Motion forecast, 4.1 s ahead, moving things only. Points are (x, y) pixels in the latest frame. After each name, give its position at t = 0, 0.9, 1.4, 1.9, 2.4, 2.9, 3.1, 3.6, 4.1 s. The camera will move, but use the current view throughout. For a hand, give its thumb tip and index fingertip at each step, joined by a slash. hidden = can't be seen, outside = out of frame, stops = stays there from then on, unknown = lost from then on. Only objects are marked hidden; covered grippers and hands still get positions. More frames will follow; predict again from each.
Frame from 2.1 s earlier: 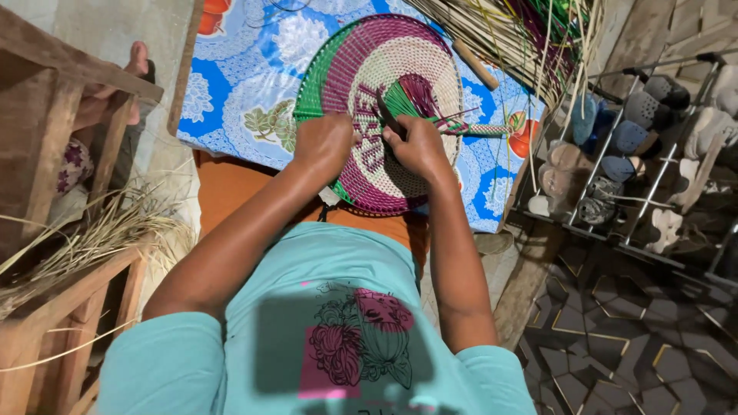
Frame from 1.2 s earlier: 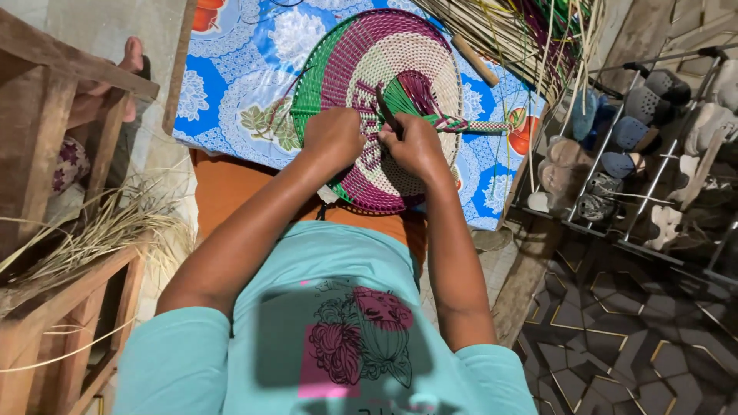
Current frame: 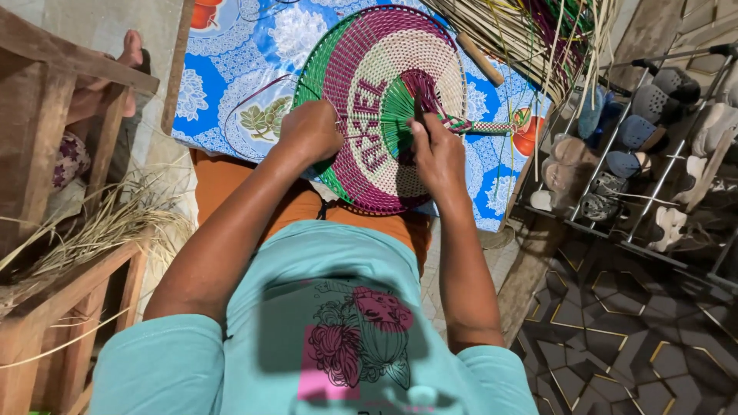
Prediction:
dark-bladed knife: (421, 122) (382, 160) (378, 160) (380, 157) (417, 134) (411, 125) (412, 125) (415, 118) (425, 114)
thin purple palm strip: (265, 89) (277, 75) (287, 77) (313, 102) (338, 126) (343, 107) (343, 106) (351, 100) (376, 104)
left hand: (336, 138)/(329, 140) (343, 148)/(339, 141) (350, 142)/(350, 141) (341, 119)/(339, 109) (343, 145)/(335, 150) (339, 143)/(351, 137) (339, 144)/(350, 138) (338, 143)/(350, 140) (342, 146)/(343, 142)
right hand: (418, 123)/(408, 127) (390, 181)/(379, 149) (391, 171)/(376, 152) (387, 161)/(376, 149) (394, 145)/(408, 151) (396, 136)/(409, 142) (399, 136)/(411, 142) (398, 133)/(409, 138) (404, 131)/(418, 132)

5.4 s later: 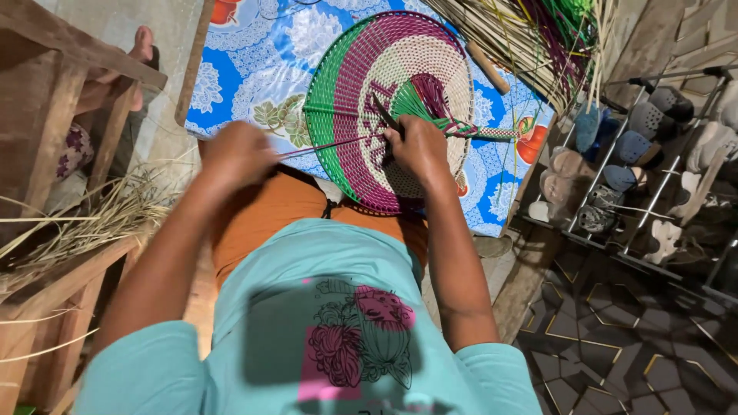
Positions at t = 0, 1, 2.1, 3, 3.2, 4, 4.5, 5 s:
dark-bladed knife: (392, 122) (401, 121) (401, 122) (420, 129) (417, 138) (382, 156) (378, 157) (402, 145)
thin purple palm strip: (321, 146) (357, 138) (373, 133) (353, 137) (353, 137) (366, 136) (370, 133) (371, 120)
left hand: (273, 161)/(268, 159) (324, 129)/(325, 126) (366, 138)/(353, 137) (336, 141)/(324, 136) (336, 141)/(325, 136) (350, 143)/(347, 137) (353, 139)/(353, 140) (346, 137)/(349, 145)
right hand: (386, 135)/(396, 137) (391, 135)/(396, 135) (388, 135)/(389, 135) (423, 136)/(414, 134) (424, 151)/(415, 127) (395, 173)/(377, 149) (391, 167)/(379, 151) (388, 156)/(394, 141)

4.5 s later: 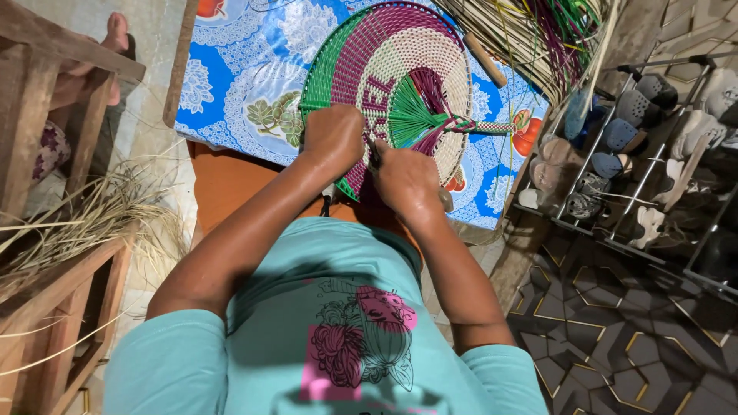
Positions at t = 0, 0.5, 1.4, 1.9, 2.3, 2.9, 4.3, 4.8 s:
dark-bladed knife: (377, 157) (404, 147) (429, 119) (434, 114) (431, 112) (439, 108) (396, 114) (401, 115)
thin purple palm strip: (368, 131) (369, 118) (372, 92) (359, 122) (394, 57) (353, 128) (271, 136) (372, 128)
left hand: (351, 138)/(350, 139) (346, 138)/(348, 146) (348, 132)/(364, 131) (350, 134)/(366, 131) (354, 136)/(362, 132) (358, 135)/(356, 130) (147, 144)/(163, 145) (353, 135)/(343, 133)
right hand: (390, 167)/(377, 149) (389, 158)/(396, 143) (411, 131)/(427, 140) (411, 128)/(426, 133) (408, 127)/(420, 131) (408, 125)/(425, 126) (386, 125)/(403, 139) (392, 130)/(399, 134)

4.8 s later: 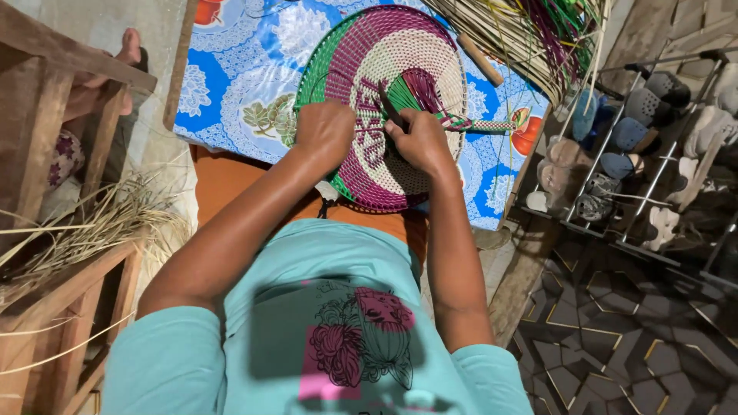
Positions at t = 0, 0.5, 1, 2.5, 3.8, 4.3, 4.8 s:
dark-bladed knife: (394, 115) (393, 114) (397, 118) (376, 151) (372, 147) (387, 149) (425, 122)
thin purple palm strip: (367, 129) (323, 137) (371, 128) (358, 133) (357, 125) (285, 143) (353, 83)
left hand: (349, 136)/(339, 134) (272, 144)/(269, 149) (357, 134)/(349, 132) (345, 137)/(340, 132) (354, 119)/(344, 110) (370, 166)/(354, 177) (347, 129)/(358, 123)
right hand: (386, 130)/(394, 135) (374, 130)/(388, 133) (382, 131)/(387, 131) (397, 169)/(377, 143) (381, 166)/(374, 148) (365, 157)/(374, 167) (407, 132)/(421, 140)

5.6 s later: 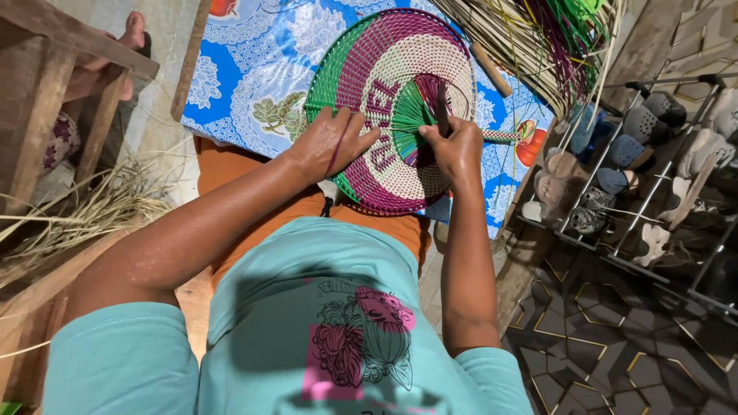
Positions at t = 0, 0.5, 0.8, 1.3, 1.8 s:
dark-bladed knife: (443, 120) (441, 118) (445, 119) (404, 116) (401, 109)
thin purple palm strip: (343, 136) (320, 135) (354, 127) (380, 74) (379, 57)
left hand: (358, 131)/(375, 128) (355, 134)/(368, 130) (363, 130)/(367, 123) (356, 125)/(353, 128) (340, 144)/(337, 147)
right hand: (420, 130)/(429, 138) (417, 131)/(425, 136) (417, 133)/(431, 135) (391, 130)/(403, 133) (388, 130)/(405, 131)

